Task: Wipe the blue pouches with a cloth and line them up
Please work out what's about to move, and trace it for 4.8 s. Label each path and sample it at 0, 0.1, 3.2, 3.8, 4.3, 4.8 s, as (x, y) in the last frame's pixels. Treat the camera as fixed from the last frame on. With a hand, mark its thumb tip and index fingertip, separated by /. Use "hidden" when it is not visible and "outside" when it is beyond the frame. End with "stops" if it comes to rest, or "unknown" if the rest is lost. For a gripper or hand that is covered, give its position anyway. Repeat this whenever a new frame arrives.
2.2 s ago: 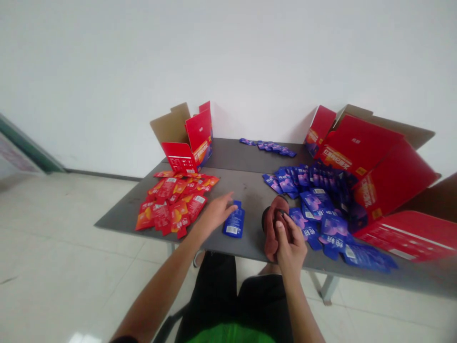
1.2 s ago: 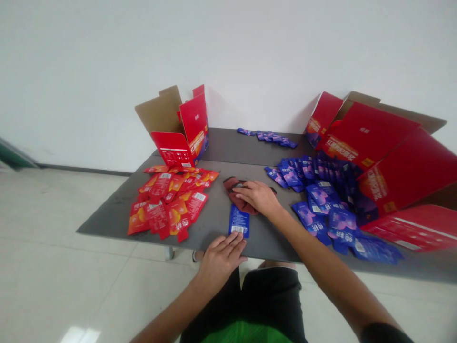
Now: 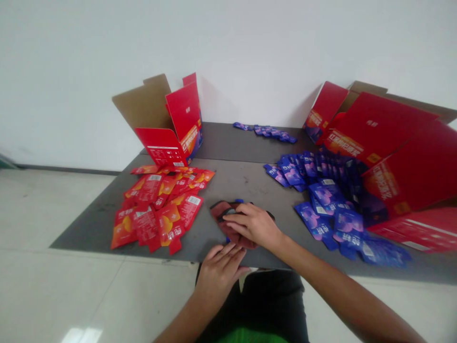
reddish-brown cloth: (233, 221) (235, 207) hidden hidden (290, 235) (279, 237)
blue pouch: (242, 127) (242, 127) (248, 125) (256, 144) (257, 232) (249, 235)
left hand: (248, 265)/(246, 254) (248, 266)/(247, 252) (253, 133)/(248, 126) (259, 155)/(255, 153) (256, 249)/(256, 229) (250, 273)/(255, 253)
right hand: (229, 224)/(224, 218) (232, 210)/(228, 204) unknown

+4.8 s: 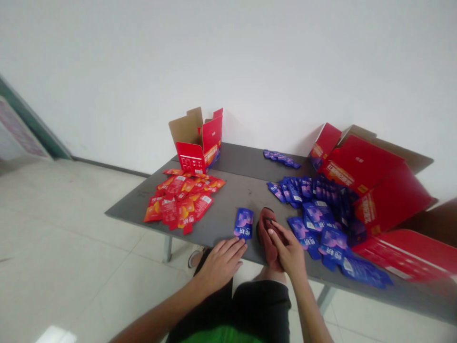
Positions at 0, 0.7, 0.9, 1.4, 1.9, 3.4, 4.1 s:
reddish-brown cloth: (268, 235) (245, 209) (237, 223) (240, 212) (246, 204) (238, 219) (258, 211)
blue pouch: (243, 224) (240, 230) (237, 237) (240, 231) (240, 227) (237, 235) (241, 228)
left hand: (241, 263)/(247, 248) (235, 261)/(245, 254) (236, 260)/(245, 253) (234, 257)/(244, 252) (234, 256)/(244, 252) (236, 256)/(245, 252) (234, 253)/(243, 243)
right hand: (272, 231)/(272, 223) (244, 215)/(240, 208) (238, 224)/(234, 219) (239, 217)/(236, 211) (243, 211)/(240, 205) (239, 219)/(235, 214) (262, 211)/(259, 203)

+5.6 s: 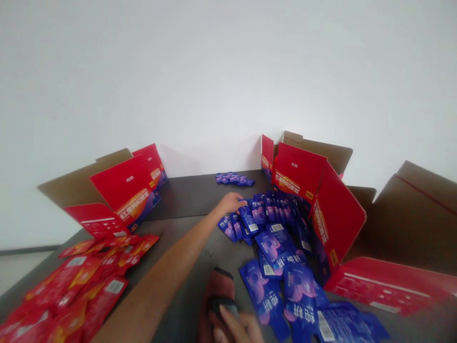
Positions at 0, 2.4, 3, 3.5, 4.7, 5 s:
reddish-brown cloth: hidden (224, 310) (198, 330) (176, 269) (162, 308) (154, 310)
blue pouch: (220, 178) (177, 305) (167, 321) (161, 327) (158, 321) (160, 320)
left hand: (246, 203)/(243, 202) (181, 341)/(183, 305) outside outside outside outside

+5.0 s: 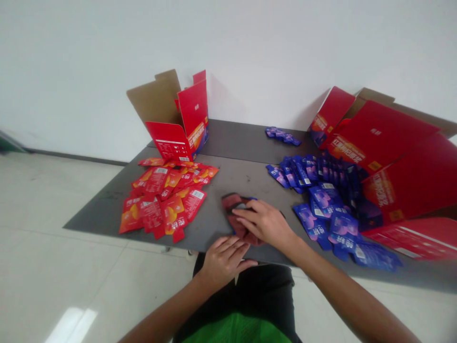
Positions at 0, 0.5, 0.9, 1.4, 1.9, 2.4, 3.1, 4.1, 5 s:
reddish-brown cloth: (238, 214) (235, 219) (236, 217) (235, 221) (235, 222) (272, 197) (290, 230) (246, 223) (245, 229)
blue pouch: (244, 221) (246, 220) (246, 220) (245, 221) (245, 221) (251, 220) (253, 212) hidden (249, 222)
left hand: (256, 262)/(250, 246) (256, 262)/(250, 246) (255, 261)/(250, 247) (256, 261)/(250, 247) (256, 261)/(250, 247) (255, 238)/(251, 229) (264, 209)/(260, 205) (244, 264)/(254, 254) (246, 262)/(254, 254)
right hand: (243, 215)/(236, 208) (241, 218)/(235, 212) (241, 217)/(235, 210) (240, 219)/(234, 212) (239, 222)/(233, 214) (275, 199)/(272, 186) (293, 232)/(293, 221) (247, 223)/(241, 215) (249, 224)/(241, 217)

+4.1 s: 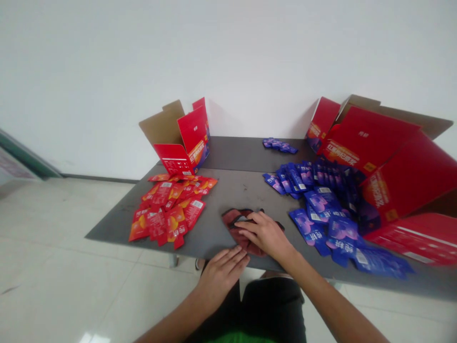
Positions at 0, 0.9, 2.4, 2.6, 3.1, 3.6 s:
reddish-brown cloth: (241, 229) (239, 234) (245, 208) (238, 219) (261, 201) (279, 238)
blue pouch: hidden (245, 228) (244, 231) (239, 239) (245, 229) (246, 235)
right hand: (242, 229)/(236, 221) (242, 229)/(236, 223) (247, 211)/(244, 206) (240, 221)/(235, 213) (263, 199)/(262, 190) (284, 237)/(283, 226)

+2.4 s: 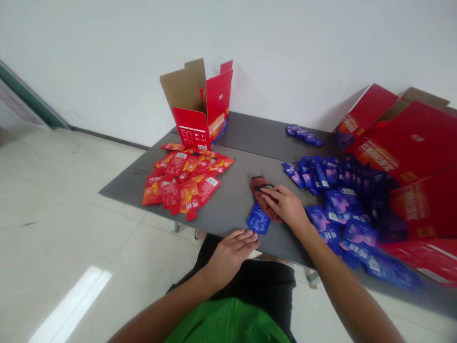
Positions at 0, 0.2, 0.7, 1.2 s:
reddish-brown cloth: (263, 195) (257, 205) (285, 192) (298, 233)
blue pouch: (259, 218) (253, 225) (262, 217) (259, 221)
left hand: (250, 250)/(260, 246) (250, 249)/(261, 246) (259, 252)/(264, 241) (245, 245)/(264, 243)
right hand: (265, 199)/(262, 193) (259, 208)/(254, 199) (289, 191)/(288, 180) (304, 233)/(304, 222)

